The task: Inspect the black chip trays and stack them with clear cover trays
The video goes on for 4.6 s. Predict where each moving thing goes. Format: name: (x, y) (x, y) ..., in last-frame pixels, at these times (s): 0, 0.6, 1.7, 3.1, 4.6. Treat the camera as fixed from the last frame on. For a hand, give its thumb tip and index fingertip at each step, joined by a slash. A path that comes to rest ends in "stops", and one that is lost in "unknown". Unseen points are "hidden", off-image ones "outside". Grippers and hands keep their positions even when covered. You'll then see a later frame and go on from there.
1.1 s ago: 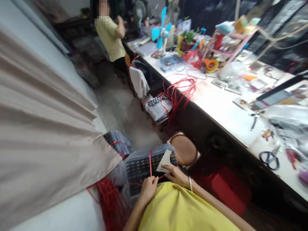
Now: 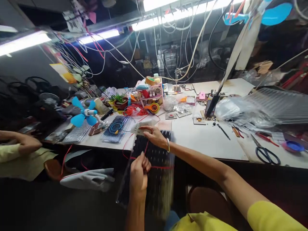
bundle of black chip trays tied with red strap: (149, 170) (148, 134) (142, 133) stops
white handwritten paper note: (143, 127) (201, 170) (235, 207) (199, 182) (191, 135)
left hand: (148, 152)/(143, 166) (148, 114)/(149, 117) (218, 207)/(211, 187) (187, 168)/(190, 160) (189, 132)/(188, 133)
right hand: (145, 134)/(138, 130) (201, 171)/(198, 169) (241, 216)/(260, 196) unknown

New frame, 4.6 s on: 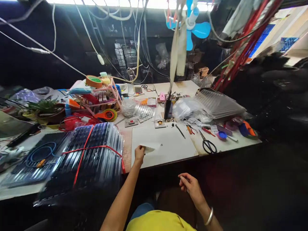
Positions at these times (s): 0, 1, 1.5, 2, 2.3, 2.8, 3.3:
white handwritten paper note: (149, 148) (150, 135) (153, 134) stops
left hand: (146, 144)/(147, 146) (143, 131)/(143, 133) (146, 129)/(146, 132) (145, 131)/(145, 134) (144, 130)/(146, 133) (146, 137)/(146, 136) (144, 137)/(146, 135)
right hand: (180, 175)/(178, 177) (155, 124)/(154, 121) (156, 124)/(155, 121) (155, 124)/(154, 120) (155, 125)/(154, 121) (156, 127)/(153, 121) (153, 125)/(153, 121)

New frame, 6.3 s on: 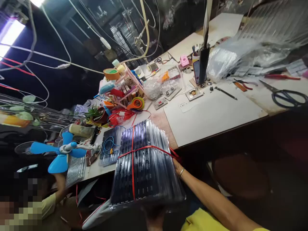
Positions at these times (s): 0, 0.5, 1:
right hand: (163, 156)/(160, 158) (166, 159)/(164, 161) (178, 159)/(177, 160)

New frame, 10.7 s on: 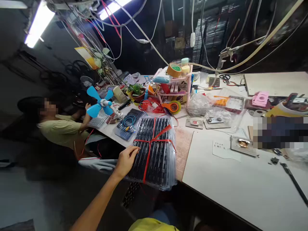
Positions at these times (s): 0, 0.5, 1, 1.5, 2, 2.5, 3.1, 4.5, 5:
red-handled cutting pliers: hidden hidden outside (164, 164) (161, 146) (161, 147) (159, 146) (162, 143) (196, 166)
left hand: (138, 148)/(141, 149) (151, 140)/(150, 142) (147, 135)/(148, 137) (144, 137)/(142, 134) (143, 137)/(142, 133) (143, 137)/(142, 134) (143, 137)/(143, 135) (145, 142)/(147, 142) (149, 141)/(149, 139)

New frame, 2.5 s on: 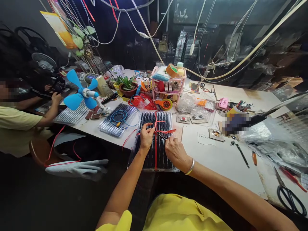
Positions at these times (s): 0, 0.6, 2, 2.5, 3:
red-handled cutting pliers: (164, 138) (164, 137) (167, 134) (194, 150) (260, 165)
left hand: (155, 128)/(152, 125) (156, 127)/(153, 126) (157, 132)/(158, 132) (159, 131)/(158, 130) (158, 129)/(158, 129)
right hand: (170, 144)/(168, 144) (164, 141)/(165, 146) (163, 140)/(165, 143) (205, 147)/(200, 154) unknown

